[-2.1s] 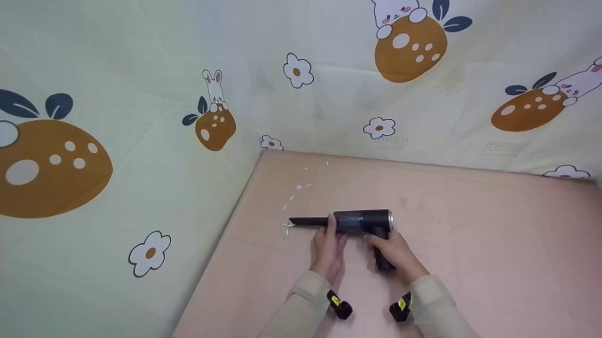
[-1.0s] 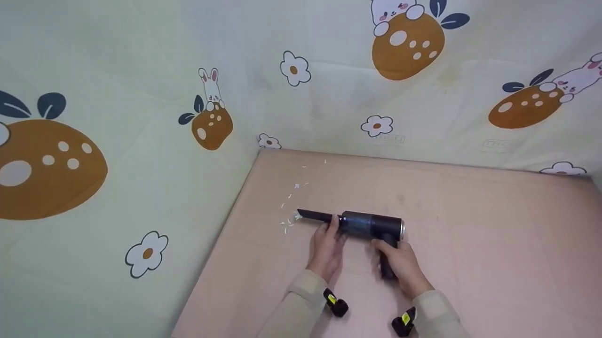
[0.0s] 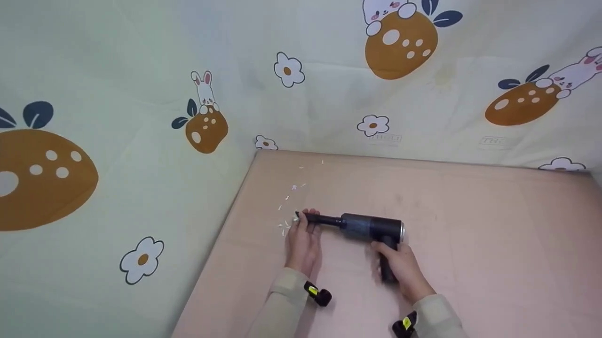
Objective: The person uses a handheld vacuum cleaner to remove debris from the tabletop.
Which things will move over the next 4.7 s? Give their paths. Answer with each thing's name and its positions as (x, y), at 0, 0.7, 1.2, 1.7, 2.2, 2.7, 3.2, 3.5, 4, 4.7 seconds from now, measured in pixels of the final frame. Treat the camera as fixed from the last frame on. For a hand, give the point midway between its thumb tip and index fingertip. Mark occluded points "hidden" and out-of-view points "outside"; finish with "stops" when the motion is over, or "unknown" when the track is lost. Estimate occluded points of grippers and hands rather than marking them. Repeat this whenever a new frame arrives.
left hand: (300, 214) (293, 213) (289, 214) (288, 217) (293, 218) (303, 219) (327, 221) (333, 220) (342, 218) (340, 218)

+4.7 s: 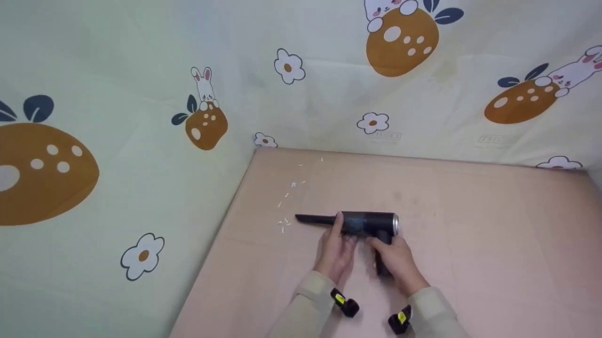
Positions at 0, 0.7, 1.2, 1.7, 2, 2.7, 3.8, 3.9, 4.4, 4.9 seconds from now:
black handheld vacuum cleaner: (361, 223) (352, 223) (349, 223) (350, 225) (348, 224) (344, 221) (345, 216) (346, 215) (346, 211) (347, 210)
left hand: (340, 215) (331, 217) (327, 217) (327, 220) (325, 217) (323, 212) (322, 206) (323, 205) (324, 200) (325, 200)
right hand: (367, 245) (358, 244) (355, 243) (356, 243) (354, 243) (347, 243) (344, 240) (344, 239) (345, 234) (346, 232)

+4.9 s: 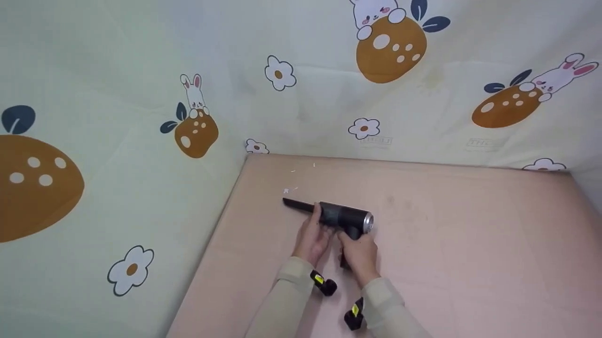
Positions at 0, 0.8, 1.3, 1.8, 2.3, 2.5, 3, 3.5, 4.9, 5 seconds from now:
black handheld vacuum cleaner: (340, 216) (350, 213) (351, 211) (350, 210) (344, 209) (343, 208) (343, 207) (346, 207) (362, 194) (362, 193)
left hand: (318, 206) (328, 200) (328, 198) (328, 197) (323, 198) (321, 196) (321, 196) (324, 195) (340, 180) (340, 180)
right hand: (340, 238) (346, 234) (346, 232) (347, 230) (342, 230) (341, 229) (340, 228) (343, 227) (354, 213) (354, 212)

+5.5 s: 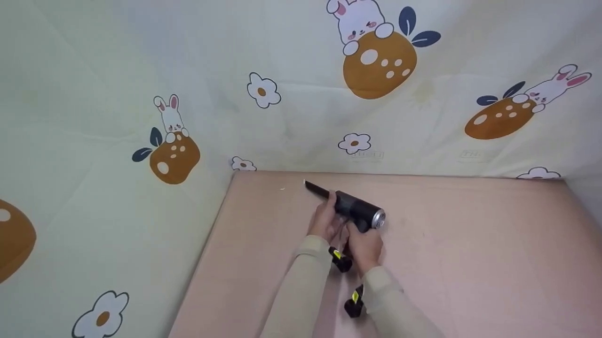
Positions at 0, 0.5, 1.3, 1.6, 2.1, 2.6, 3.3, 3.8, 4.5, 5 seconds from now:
black handheld vacuum cleaner: (356, 209) (354, 206) (342, 206) (339, 207) (333, 207) (334, 209) (340, 217) (347, 225) (374, 238) (382, 242)
left hand: (332, 195) (333, 193) (319, 194) (316, 194) (311, 197) (310, 198) (316, 207) (324, 217) (347, 230) (356, 234)
right hand: (348, 229) (349, 227) (338, 228) (335, 229) (331, 229) (332, 231) (343, 238) (353, 248) (382, 264) (392, 267)

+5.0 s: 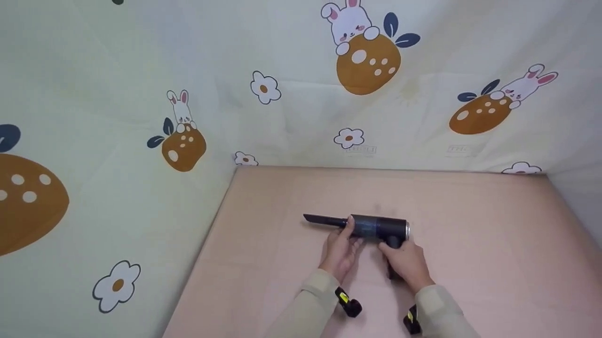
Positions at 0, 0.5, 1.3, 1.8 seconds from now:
black handheld vacuum cleaner: (373, 228) (378, 227) (385, 222) (383, 222)
right hand: (382, 251) (387, 253) (399, 244) (398, 246)

